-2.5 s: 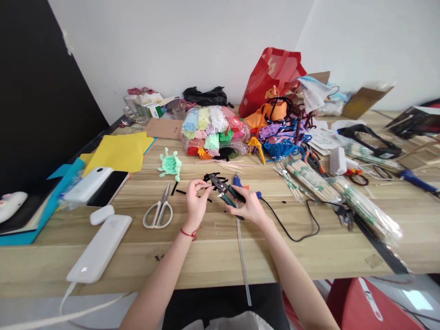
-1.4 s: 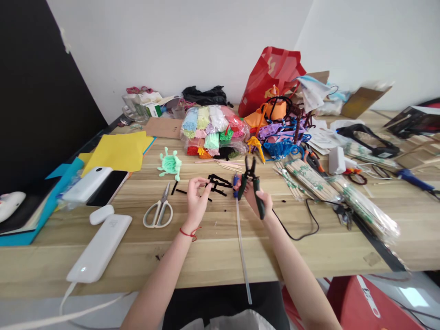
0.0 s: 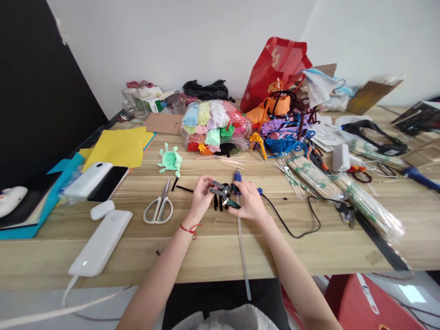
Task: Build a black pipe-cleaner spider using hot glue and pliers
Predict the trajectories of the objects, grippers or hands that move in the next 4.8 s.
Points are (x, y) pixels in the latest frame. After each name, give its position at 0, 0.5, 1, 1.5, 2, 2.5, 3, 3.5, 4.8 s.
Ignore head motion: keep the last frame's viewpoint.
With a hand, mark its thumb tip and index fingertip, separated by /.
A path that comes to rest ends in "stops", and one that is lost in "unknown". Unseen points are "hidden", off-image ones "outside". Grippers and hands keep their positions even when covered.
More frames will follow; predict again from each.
green-handled pliers: (227, 193) (227, 193) (227, 193) (228, 192) (228, 193) (228, 193) (228, 193) (228, 193) (282, 177)
right hand: (230, 207)/(231, 185) (232, 205)/(231, 185) (232, 205)/(231, 185) (232, 205)/(232, 183) (232, 204)/(232, 184) (232, 203)/(232, 185) (233, 203)/(232, 184) (231, 202)/(232, 183) (284, 172)/(285, 162)

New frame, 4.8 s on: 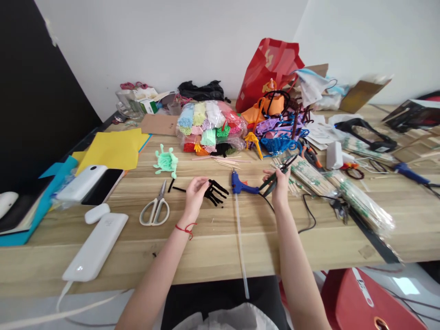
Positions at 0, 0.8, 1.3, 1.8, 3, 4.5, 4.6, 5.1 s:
green-handled pliers: (277, 176) (269, 185) stops
black pipe-cleaner spider: (215, 191) (222, 184) (225, 188) (224, 192) (221, 191) (217, 189) stops
left hand: (210, 183)/(208, 181) (215, 187)/(210, 180) (219, 188)/(218, 183) (222, 191)/(221, 189) (215, 184)/(217, 182) (215, 188)/(215, 180) (214, 188)/(213, 178) (214, 186)/(216, 186)
right hand: (279, 171)/(280, 161) (262, 181)/(266, 176) (231, 187)/(230, 177) (228, 191)/(227, 186) (228, 191)/(229, 189) stops

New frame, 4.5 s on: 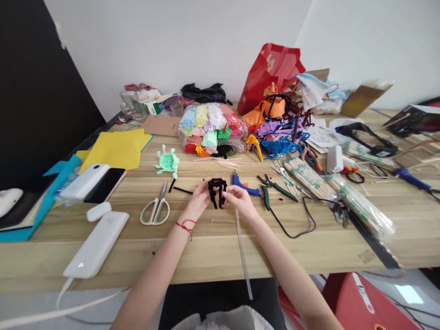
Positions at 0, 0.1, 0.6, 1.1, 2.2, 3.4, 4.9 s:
left hand: (215, 188)/(216, 181) (214, 188)/(214, 179) (214, 187)/(216, 187) (216, 188)/(216, 187) (217, 188)/(216, 190) (212, 184)/(213, 184) (221, 192)/(219, 193)
right hand: (224, 194)/(225, 193) (225, 193)/(227, 192) (226, 193)/(227, 192) (233, 190)/(232, 185) (227, 191)/(225, 189) (228, 189)/(227, 188) (226, 193)/(225, 192)

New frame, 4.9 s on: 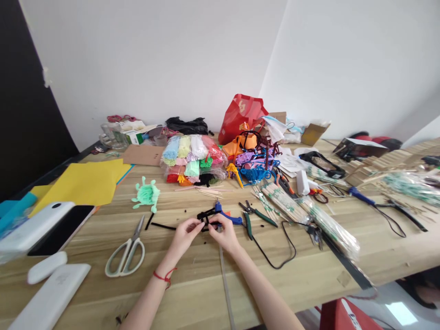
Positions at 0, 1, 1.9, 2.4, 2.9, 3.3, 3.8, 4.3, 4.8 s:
black pipe-cleaner spider: (206, 219) (205, 217) (198, 209) (196, 208) (193, 205) stops
blue hot glue gun: (221, 213) (221, 213) (220, 217) (222, 208) (234, 204) (234, 204) (228, 210) (226, 214) (223, 217)
left hand: (204, 225)/(202, 227) (203, 224)/(203, 227) (193, 213)/(192, 216) (190, 212)/(190, 215) (188, 210)/(187, 213) stops
right hand: (210, 226)/(208, 225) (208, 225)/(208, 226) (229, 227)/(221, 211) (225, 219)/(225, 203) (231, 208)/(234, 198) (231, 208)/(234, 199) (228, 219)/(227, 198) (228, 221)/(226, 201) (225, 225)/(223, 206)

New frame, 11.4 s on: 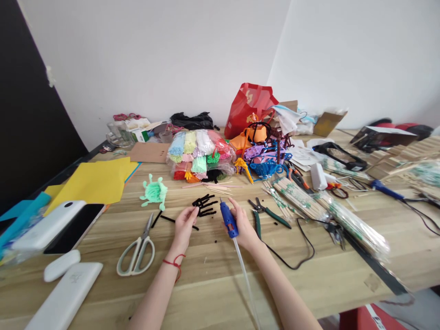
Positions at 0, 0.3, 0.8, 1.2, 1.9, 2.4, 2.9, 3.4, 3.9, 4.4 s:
black pipe-cleaner spider: (204, 204) (204, 204) (204, 204) (203, 204) (195, 203) stops
left hand: (200, 210)/(198, 211) (199, 210)/(197, 211) (199, 210)/(198, 211) (202, 212)/(200, 212) (190, 207)/(188, 209) (191, 207)/(185, 210) (203, 212)/(201, 209) (219, 226)/(220, 217) (220, 228)/(222, 220) (215, 225)/(216, 222)
right hand: (228, 226)/(229, 201) (229, 228)/(224, 205) (224, 226)/(228, 202) (228, 227)/(224, 203) (233, 223)/(231, 200) (234, 223)/(230, 204) (228, 216)/(228, 218) (222, 222)/(224, 223) (222, 221)/(225, 221) (219, 224)/(215, 225)

